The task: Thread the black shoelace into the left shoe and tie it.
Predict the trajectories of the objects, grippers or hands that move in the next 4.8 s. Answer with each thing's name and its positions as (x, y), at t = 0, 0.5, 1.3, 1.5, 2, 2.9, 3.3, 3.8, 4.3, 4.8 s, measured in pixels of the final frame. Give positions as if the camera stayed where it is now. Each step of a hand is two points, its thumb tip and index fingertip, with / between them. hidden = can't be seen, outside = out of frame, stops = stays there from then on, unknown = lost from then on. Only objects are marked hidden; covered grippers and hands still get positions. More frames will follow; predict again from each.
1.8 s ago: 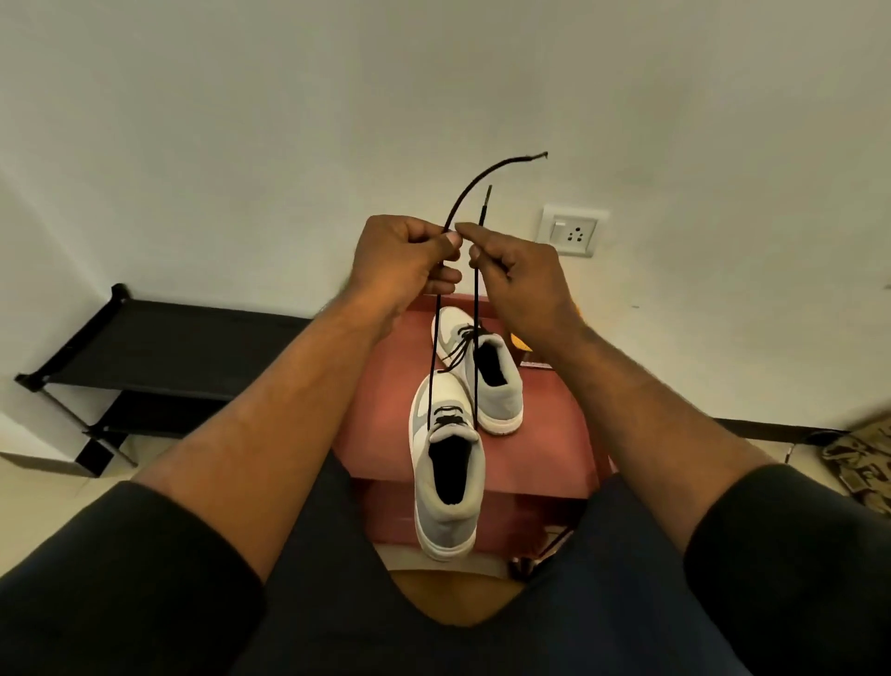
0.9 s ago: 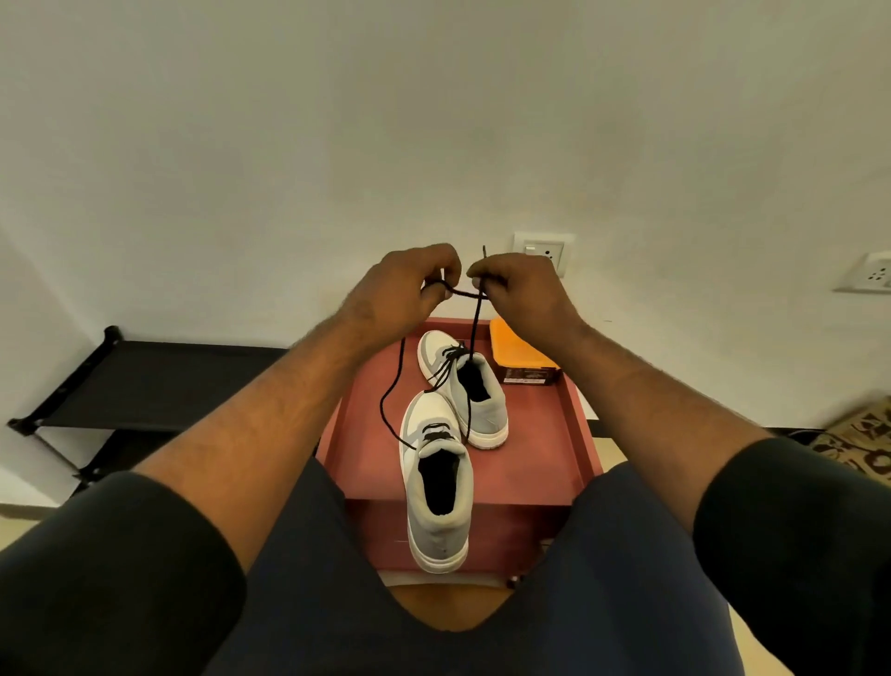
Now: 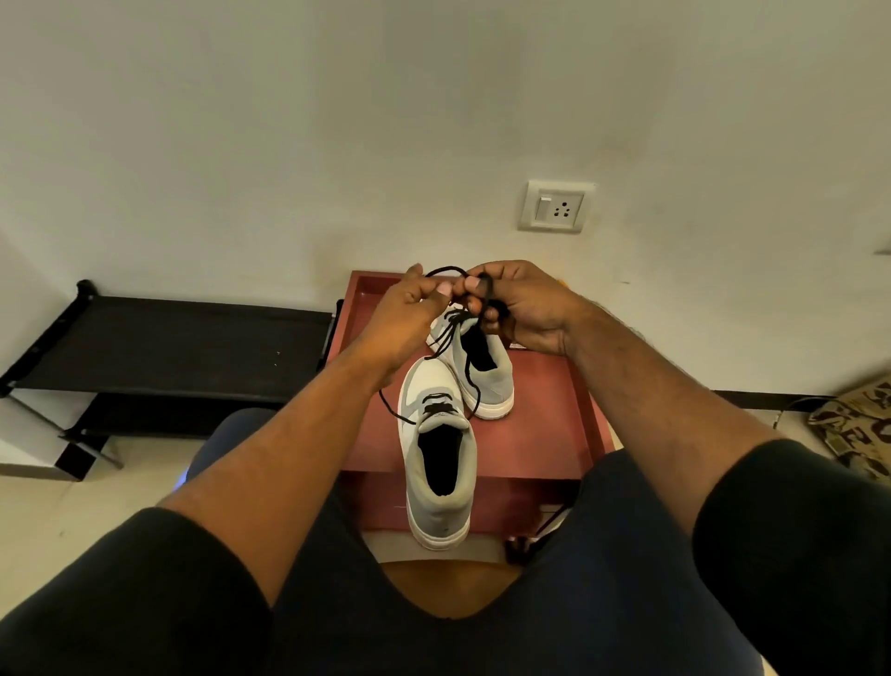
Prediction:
black shoelace: (440, 393) (439, 395) (435, 403) (437, 404) (437, 404) (437, 405) (441, 409) (450, 392) (456, 374) (453, 377)
left hand: (453, 288)/(475, 295) (454, 305)/(464, 317) (378, 395)/(373, 359) (391, 398)/(408, 380) (411, 405)/(412, 405) (417, 403)/(422, 406) (419, 397)/(419, 398) (457, 298)/(464, 290) (435, 200)/(458, 177) (419, 184)/(423, 143)
right hand: (463, 285)/(458, 294) (457, 301)/(447, 303) (486, 413)/(464, 401) (477, 427)/(456, 418) (488, 398)/(481, 394) (470, 415)/(458, 414) (496, 416)/(491, 423) (478, 315)/(460, 300) (473, 196)/(453, 188) (474, 195)/(456, 182)

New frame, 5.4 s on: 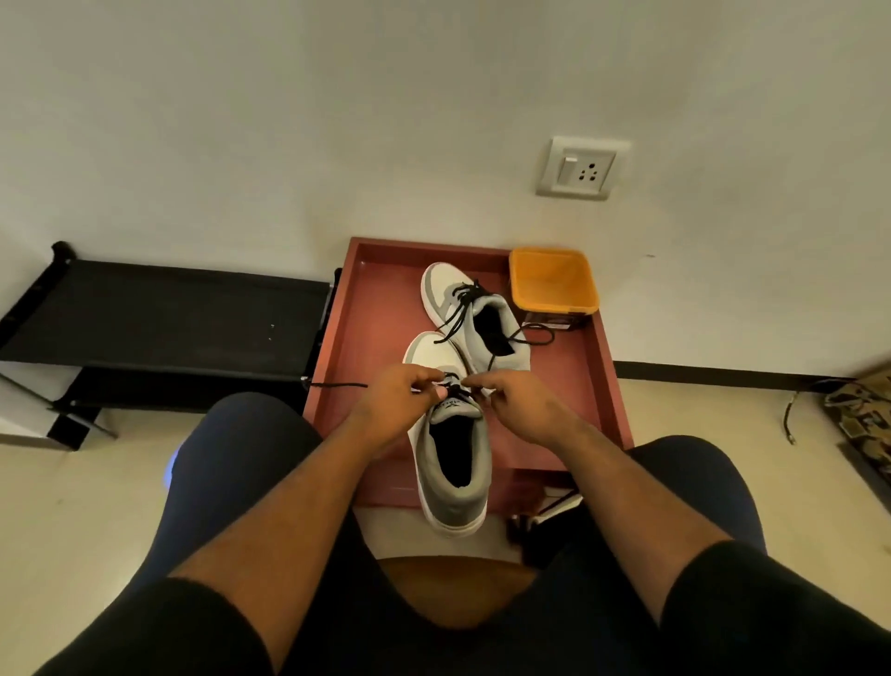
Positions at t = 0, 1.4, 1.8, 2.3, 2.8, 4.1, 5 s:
black shoelace: (452, 389) (442, 392) (441, 389) (443, 387) (443, 391) (442, 394) (432, 399)
left hand: (440, 393)/(444, 376) (425, 369)/(437, 375) (431, 375)/(438, 364) (440, 383)/(450, 369) (440, 364)/(440, 369) (425, 404)/(425, 395) (363, 406)/(365, 381)
right hand: (497, 395)/(466, 383) (462, 374)/(450, 358) (450, 382)/(456, 352) (450, 389)/(451, 384) (450, 386)/(449, 389) (460, 396)/(463, 382) (473, 408)/(461, 400)

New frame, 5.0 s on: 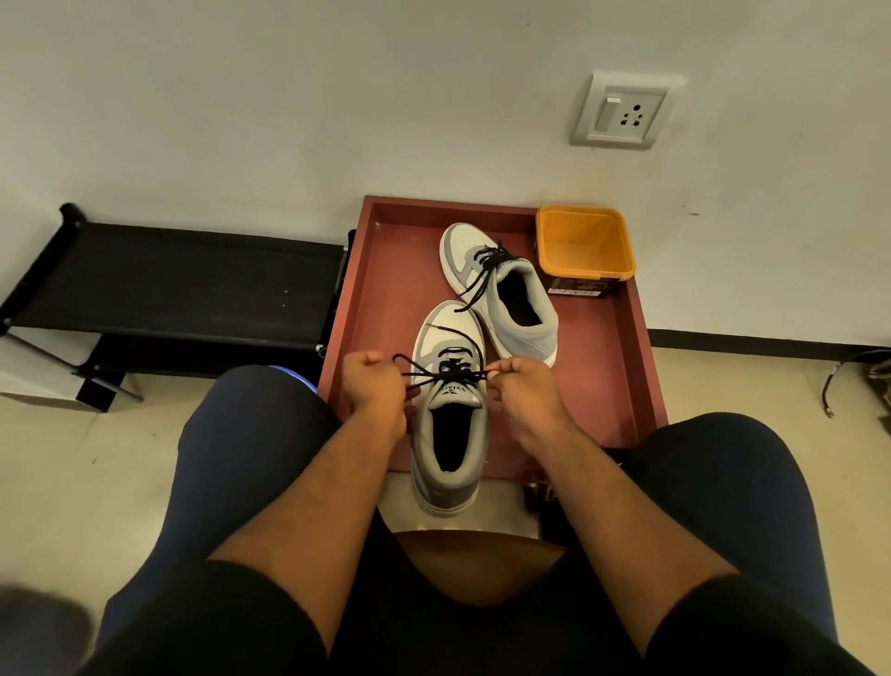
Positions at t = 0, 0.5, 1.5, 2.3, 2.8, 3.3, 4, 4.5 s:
white and grey sneaker: (450, 407) (450, 407) (443, 393) (415, 277) (420, 259) (367, 200) outside (32, 176)
white and grey sneaker: (503, 293) (503, 293) (503, 293) (480, 280) (483, 261) (464, 179) (80, 64) (100, 181)
black shoelace: (452, 372) (454, 371) (444, 363) (417, 252) (421, 259) (387, 226) (38, 121) (82, 198)
left hand: (380, 378)/(382, 352) (424, 360)/(431, 346) (447, 461)/(455, 438) (442, 345)/(434, 327) (449, 329)/(447, 331) (376, 314)/(390, 312) (26, 205)/(57, 211) (30, 250)/(62, 258)
right hand: (496, 382)/(484, 374) (500, 366)/(494, 375) (495, 400)/(487, 367) (476, 338)/(463, 337) (471, 347)/(456, 323) (429, 292)/(426, 277) (63, 178)/(80, 183) (61, 291)/(64, 269)

